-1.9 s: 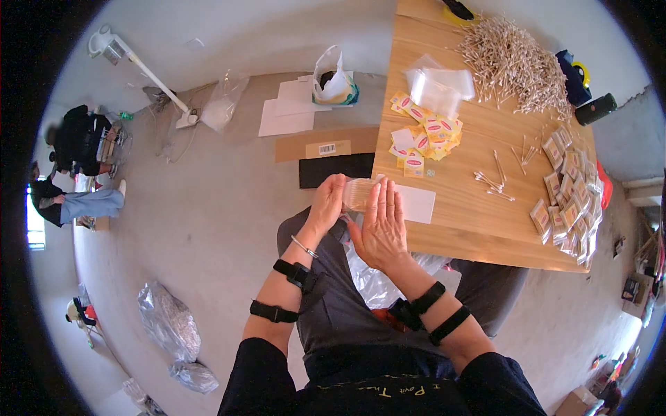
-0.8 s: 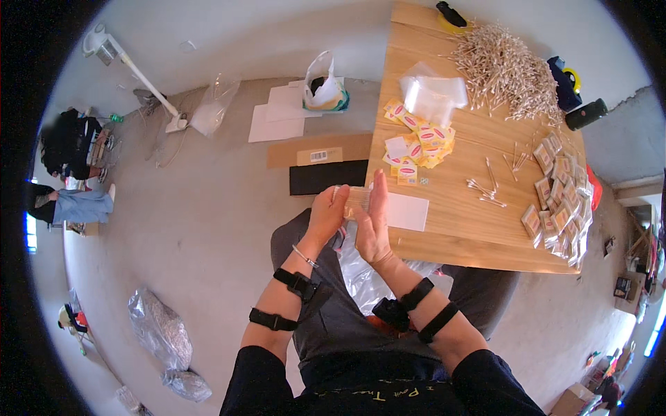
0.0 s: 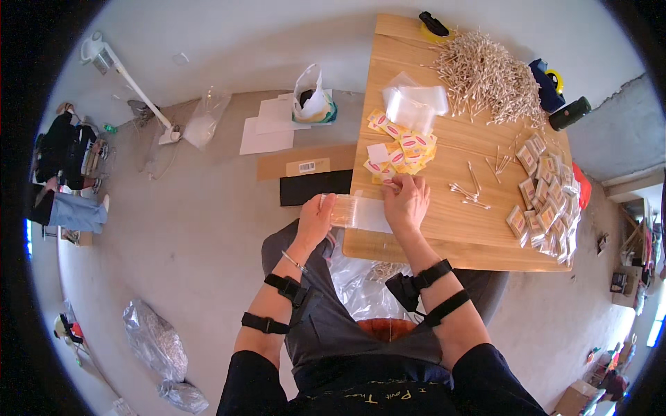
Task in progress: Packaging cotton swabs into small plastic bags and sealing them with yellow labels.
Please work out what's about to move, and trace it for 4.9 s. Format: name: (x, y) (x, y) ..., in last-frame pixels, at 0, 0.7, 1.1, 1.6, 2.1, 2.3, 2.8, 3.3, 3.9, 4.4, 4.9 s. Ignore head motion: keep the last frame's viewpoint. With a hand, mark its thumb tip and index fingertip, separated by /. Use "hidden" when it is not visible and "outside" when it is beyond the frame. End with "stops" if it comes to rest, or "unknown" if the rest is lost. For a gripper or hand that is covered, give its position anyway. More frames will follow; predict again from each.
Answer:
yellow label with pink oval: (393, 182) (367, 206) (364, 209) (354, 209) (348, 210) (348, 211) (345, 211) stops
small bunch of cotton swabs: (470, 192) (470, 192) (470, 192) (470, 192) (470, 192) (470, 192) (470, 192) (470, 192) (436, 203) (447, 227) (435, 217)
left hand: (333, 194)/(333, 210) (335, 193)/(335, 208) (336, 193)/(336, 207) (336, 193)/(336, 206) (335, 193)/(335, 206) (336, 193)/(336, 207) (334, 193)/(334, 210) (329, 193)/(332, 208) (407, 224)/(418, 196) (426, 232)/(434, 216) (429, 227)/(429, 198)
right hand: (387, 189)/(397, 178) (370, 199)/(372, 204) (370, 201)/(372, 210) (362, 200)/(367, 208) (357, 203)/(361, 214) (359, 203)/(362, 214) (354, 207)/(360, 212) (355, 208)/(363, 206) (430, 216)/(432, 200) (484, 166)/(495, 158) (443, 215)/(438, 200)

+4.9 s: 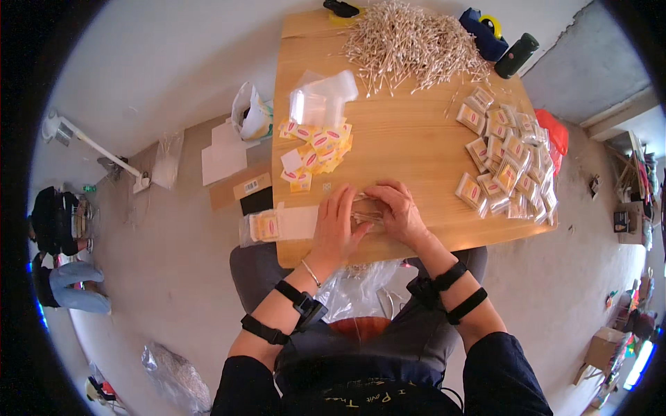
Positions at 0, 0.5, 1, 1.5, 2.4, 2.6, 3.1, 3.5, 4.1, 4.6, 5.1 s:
small bunch of cotton swabs: (364, 211) (366, 212) (351, 221) (353, 218) (352, 216) (352, 214) (358, 216) (357, 217) (361, 218) (352, 217) (342, 222)
left hand: (365, 221)/(355, 192) (361, 227)/(352, 192) (349, 233)/(342, 205) (348, 238)/(344, 215) (346, 235)/(339, 205) (347, 234)/(335, 203) (348, 234)/(334, 200) (347, 234)/(341, 204) (347, 235)/(343, 211) (349, 234)/(332, 201) (333, 232)/(327, 204)
right hand: (382, 204)/(371, 190) (377, 224)/(388, 185) (356, 258)/(359, 220) (360, 255)/(359, 220) (358, 239)/(363, 201) (359, 230)/(366, 192) (373, 224)/(372, 192) (366, 240)/(357, 216) (382, 225)/(378, 204) (372, 210)/(365, 188) (352, 244)/(352, 208)

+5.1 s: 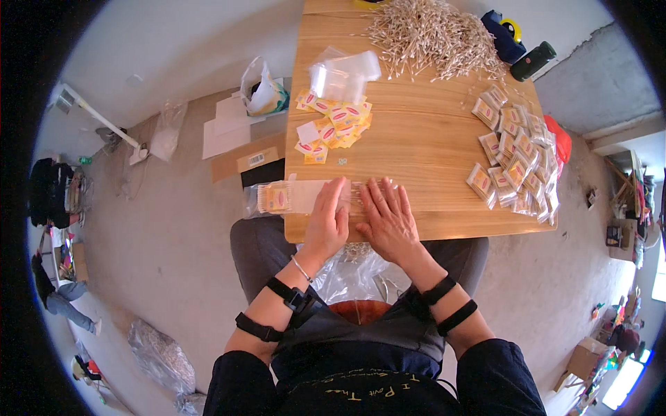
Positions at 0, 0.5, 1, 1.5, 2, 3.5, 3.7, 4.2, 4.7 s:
small bunch of cotton swabs: (357, 198) (367, 195) (358, 193) (365, 197) (356, 199) (347, 197) (347, 197) (337, 197) (339, 194)
left hand: (345, 208)/(343, 179) (333, 197)/(327, 171) (342, 199)/(332, 172) (334, 193)/(326, 169) (327, 196)/(326, 170) (312, 186)/(324, 162) (315, 185)/(327, 162) (301, 196)/(307, 176) (354, 240)/(346, 212)
right hand: (361, 223)/(366, 186) (375, 210)/(379, 174) (356, 209)/(365, 173) (371, 198)/(377, 169) (376, 186)/(376, 164) (381, 177)/(371, 156) (375, 175)/(368, 155) (344, 224)/(360, 179) (341, 226)/(356, 180)

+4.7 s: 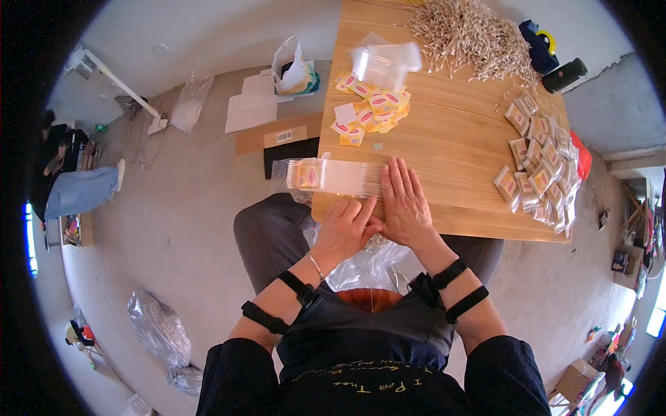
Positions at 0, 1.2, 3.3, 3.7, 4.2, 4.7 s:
left hand: (379, 227)/(374, 197) (392, 219)/(374, 184) (386, 195)/(373, 170) (374, 179)/(369, 164) (364, 170)/(363, 152) (349, 172)/(353, 150)

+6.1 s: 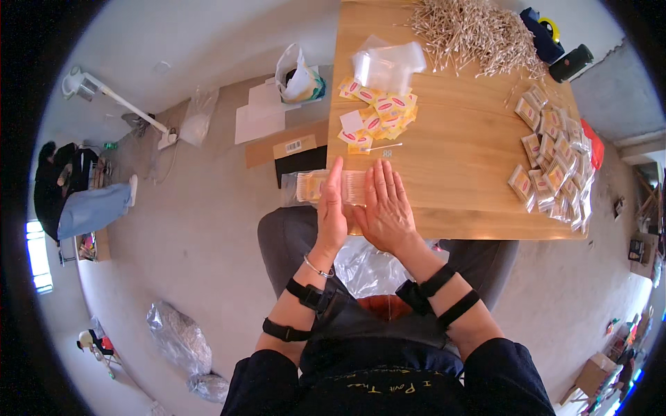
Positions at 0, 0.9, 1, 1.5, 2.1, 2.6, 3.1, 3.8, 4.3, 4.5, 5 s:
left hand: (329, 187)/(338, 160) (331, 184)/(339, 155) (333, 184)/(341, 155) (338, 184)/(346, 156) (335, 184)/(343, 157) (331, 184)/(341, 157) (350, 196)/(348, 170) (375, 227)/(365, 199) (377, 222)/(363, 195) (376, 222)/(364, 194) (378, 218)/(362, 188)
right hand: (357, 207)/(373, 169) (375, 198)/(369, 166) (373, 199)/(369, 167) (383, 180)/(382, 154) (378, 208)/(392, 164) (361, 212)/(384, 169) (353, 223)/(374, 174) (366, 222)/(376, 172) (366, 219)/(375, 171) stops

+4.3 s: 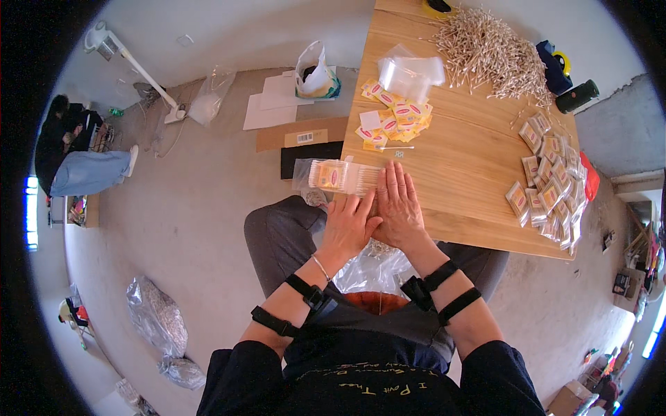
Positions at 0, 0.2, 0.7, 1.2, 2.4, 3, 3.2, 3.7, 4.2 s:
small bunch of cotton swabs: (363, 179) (363, 179) (363, 178) (364, 177) (366, 175) (367, 181) (363, 183) (359, 181) (346, 179)
left hand: (380, 218)/(370, 191) (379, 218)/(371, 190) (382, 214)/(370, 184) (381, 208)/(372, 180) (369, 193)/(370, 172) (353, 173)/(356, 153) (352, 173)/(358, 153) (318, 164)/(315, 149) (319, 163)/(320, 147)
right hand: (369, 214)/(384, 170) (369, 215)/(384, 171) (369, 211)/(384, 171) (369, 210)/(384, 172) (354, 224)/(381, 174) (348, 223)/(380, 177) (345, 224)/(378, 177) (337, 222)/(375, 172) (324, 216)/(358, 167)

